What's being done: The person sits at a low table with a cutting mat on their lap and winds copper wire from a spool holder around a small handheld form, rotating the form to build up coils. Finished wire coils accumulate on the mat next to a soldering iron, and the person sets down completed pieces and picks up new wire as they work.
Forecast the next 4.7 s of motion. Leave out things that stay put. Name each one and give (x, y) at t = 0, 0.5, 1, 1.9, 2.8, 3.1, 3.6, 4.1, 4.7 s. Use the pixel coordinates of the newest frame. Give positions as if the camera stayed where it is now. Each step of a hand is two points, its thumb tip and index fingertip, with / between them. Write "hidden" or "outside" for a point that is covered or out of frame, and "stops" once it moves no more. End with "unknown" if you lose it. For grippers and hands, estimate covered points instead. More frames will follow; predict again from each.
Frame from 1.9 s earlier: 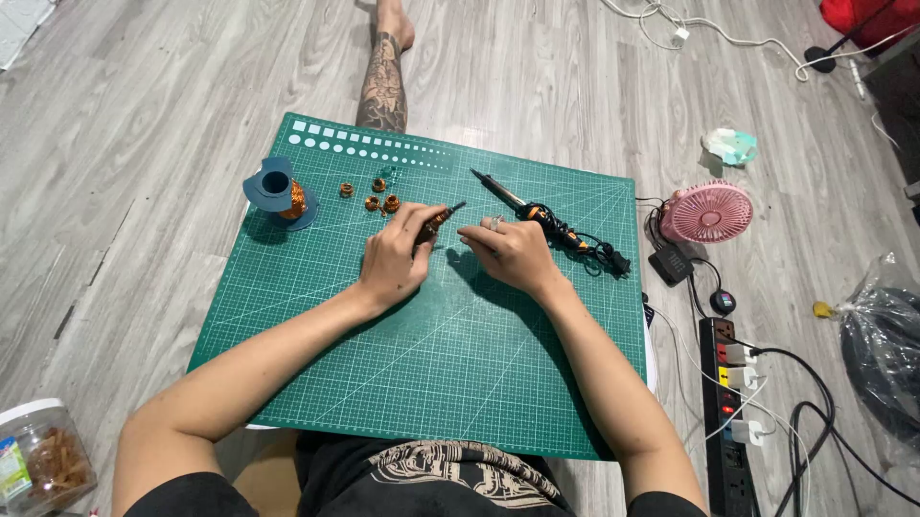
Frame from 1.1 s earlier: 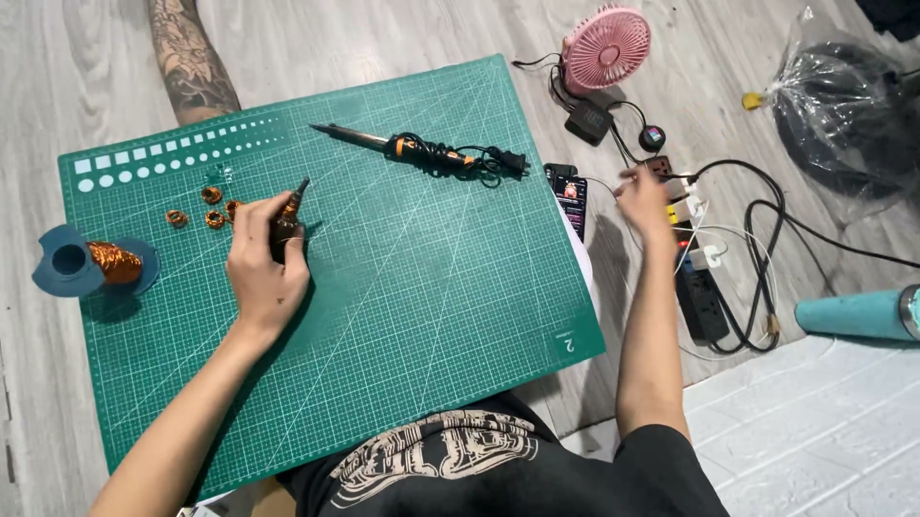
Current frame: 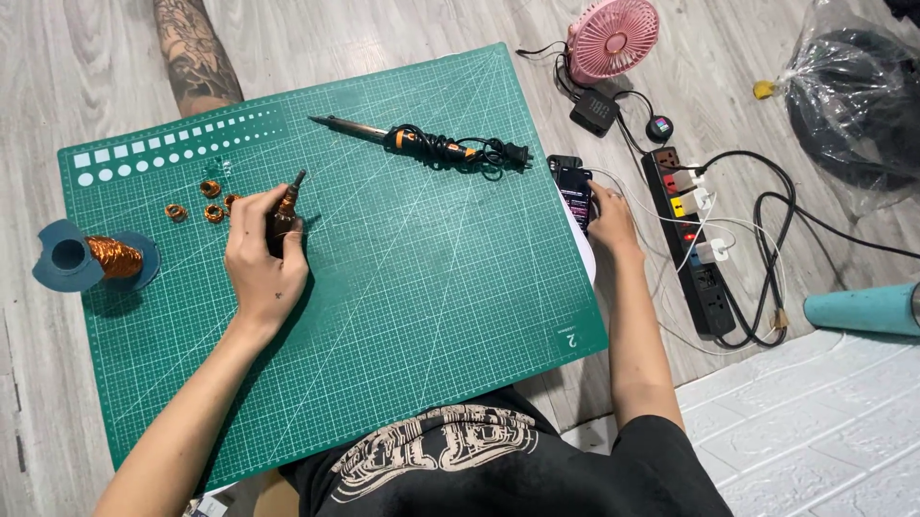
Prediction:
brown-handled screwdriver wound with copper wire: (285, 213) (323, 220) (308, 228) (278, 255) (252, 232) (266, 241) (273, 248) (240, 234) (244, 234)
left hand: (296, 218)/(286, 186) (323, 231)/(322, 196) (317, 234)/(309, 200) (295, 246)/(298, 202) (243, 232)/(258, 222) (264, 236)/(287, 233) (276, 244)/(292, 238) (237, 231)/(260, 229) (241, 230)/(268, 224)
right hand: (599, 222)/(588, 183) (595, 136)/(568, 127) (329, 217)/(307, 185) (310, 247)/(298, 231) (293, 215)/(277, 219) (309, 216)/(285, 225) (324, 209)/(304, 222) (299, 205)/(283, 192) (290, 236)/(290, 234)

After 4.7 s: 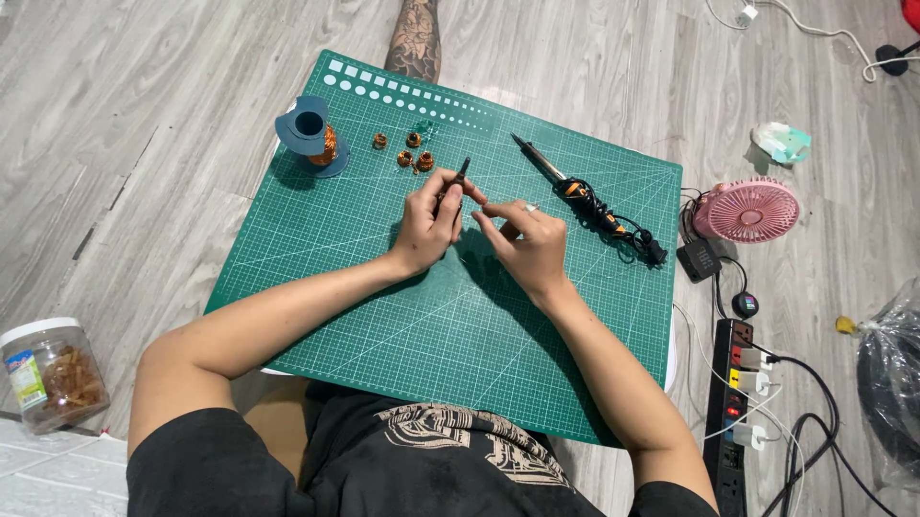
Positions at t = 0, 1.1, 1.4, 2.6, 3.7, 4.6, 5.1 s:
brown-handled screwdriver wound with copper wire: (451, 188) (462, 207) (457, 207) (455, 207) (454, 208) (457, 210) (451, 205)
right hand: (478, 211)/(482, 209) (485, 213)/(481, 216) (483, 212)/(496, 203) (482, 209)/(482, 209) (485, 205)/(492, 201) (492, 208)/(494, 200) (558, 180)/(531, 173)

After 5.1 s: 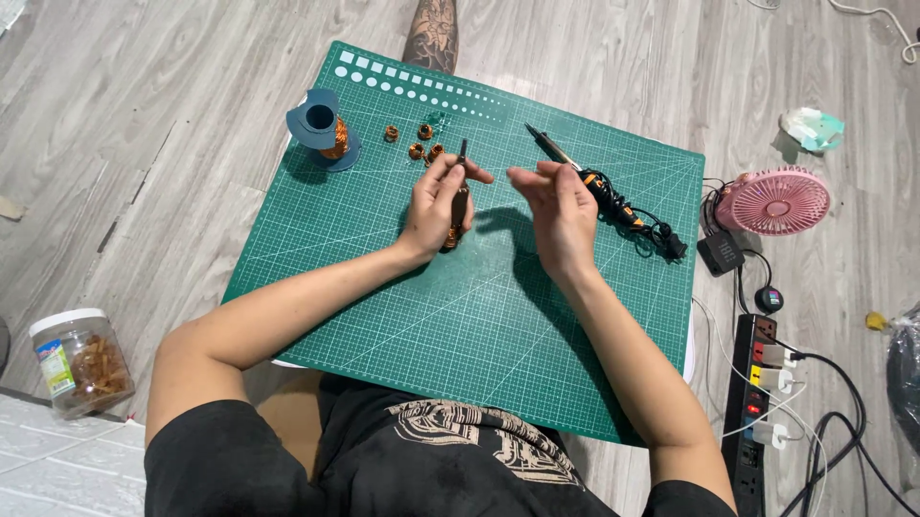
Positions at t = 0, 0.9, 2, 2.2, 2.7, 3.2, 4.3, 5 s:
brown-handled screwdriver wound with copper wire: (459, 198) (453, 190) (489, 201) (491, 218) (494, 222) (497, 232) stops
left hand: (454, 165)/(473, 170) (447, 170)/(464, 173) (495, 213)/(503, 183) (502, 228)/(518, 197) (506, 234)/(516, 204) (503, 243)/(511, 220) (506, 245)/(521, 210) (501, 244)/(513, 213)
right hand: (568, 170)/(540, 163) (490, 221)/(513, 274) (519, 201)/(512, 201) (528, 192)/(517, 197) (525, 197)/(530, 196) (523, 200)/(527, 201) (529, 194)/(532, 194) (526, 201)/(529, 201)

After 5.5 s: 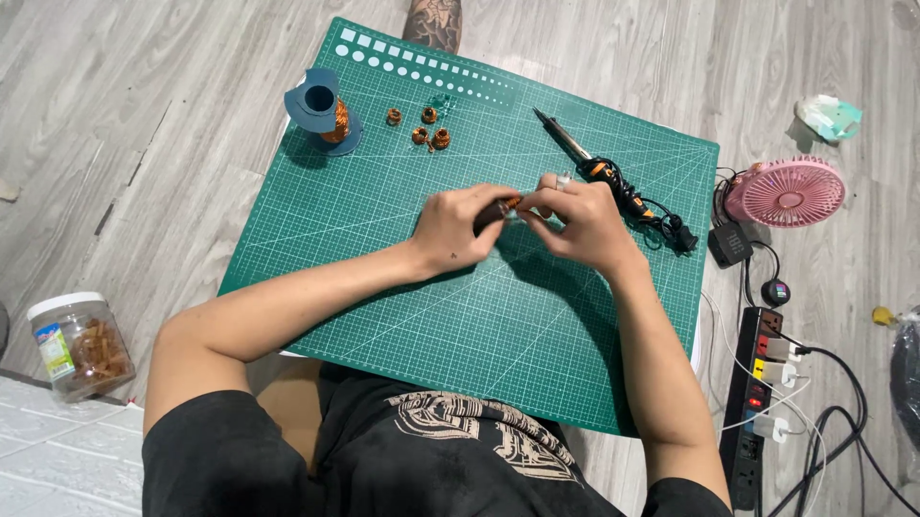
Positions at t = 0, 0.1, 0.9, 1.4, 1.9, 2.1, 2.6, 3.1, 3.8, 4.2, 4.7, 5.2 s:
brown-handled screwdriver wound with copper wire: (496, 211) (501, 223) (501, 211) (507, 229) (502, 219) (505, 225) (495, 206) (505, 224) (505, 228) (488, 194) (503, 223) (486, 190)
left hand: (502, 217)/(516, 193) (512, 230)/(521, 206) (506, 221)/(518, 192) (510, 234)/(529, 213) (505, 226)/(519, 203) (507, 231)/(523, 204) (502, 211)/(515, 189) (507, 230)/(522, 212) (508, 234)/(523, 211) (500, 206)/(504, 178) (508, 231)/(518, 207) (498, 200)/(504, 170)
right hand: (523, 211)/(524, 211) (528, 203)/(525, 202) (530, 210)/(530, 210) (540, 188)/(542, 184) (536, 201)/(529, 202) (536, 190)/(539, 191) (526, 211)/(526, 211) (533, 200)/(535, 197) (533, 198)/(535, 197) (527, 212)/(526, 211) (533, 196)/(537, 194) (523, 211)/(518, 212)

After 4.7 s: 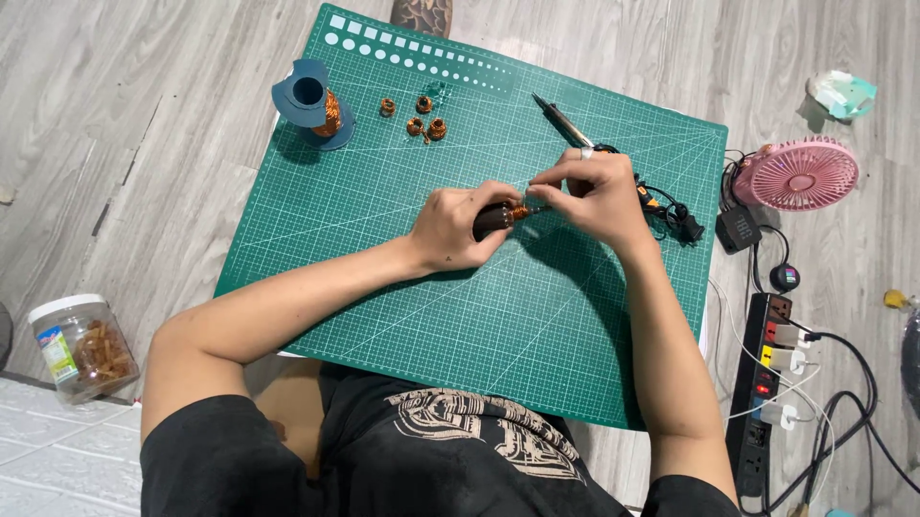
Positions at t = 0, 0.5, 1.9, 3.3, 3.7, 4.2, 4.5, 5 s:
brown-handled screwdriver wound with copper wire: (500, 215) (482, 182) (500, 211) (507, 225) (494, 190) (510, 227) (528, 239) (531, 254)
black and orange soldering iron with wrapped cord: (605, 161) (595, 161) (580, 169) (611, 167) stops
thin piece of copper wire: hidden hidden hidden (538, 201) (553, 198) (630, 229) (655, 248) (659, 275)
left hand: (505, 224)/(515, 199) (494, 192)/(500, 161) (503, 220)/(520, 191) (513, 230)/(532, 209) (511, 211)/(518, 177) (520, 238)/(537, 215) (534, 251)/(551, 229) (535, 262)/(555, 245)
right hand: (530, 188)/(534, 185) (520, 203)/(515, 204) (531, 188)/(535, 187) (538, 190)/(543, 191) (566, 195)/(568, 199) (659, 245)/(656, 229) (684, 259)/(677, 251) (675, 291)/(668, 285)

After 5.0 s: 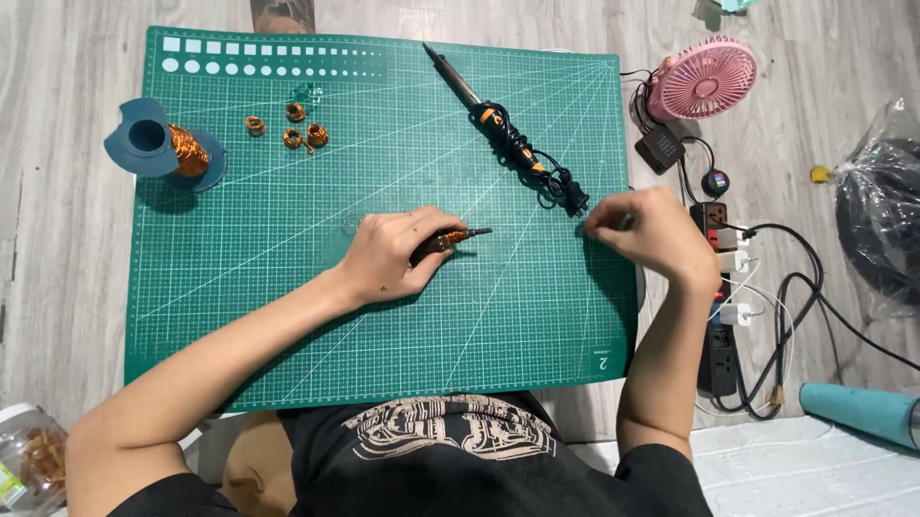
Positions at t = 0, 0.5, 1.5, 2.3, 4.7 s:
brown-handled screwdriver wound with copper wire: (441, 241) (412, 207) (396, 193) (386, 189) (399, 201)
left hand: (448, 248)/(462, 226) (425, 220)/(427, 184) (415, 205)/(414, 169) (410, 184)/(414, 205) (419, 205)/(426, 206)
right hand: (597, 237)/(590, 233) (498, 232)/(510, 141) (431, 190)/(424, 195) (422, 201)/(416, 205) (455, 471)/(458, 438)

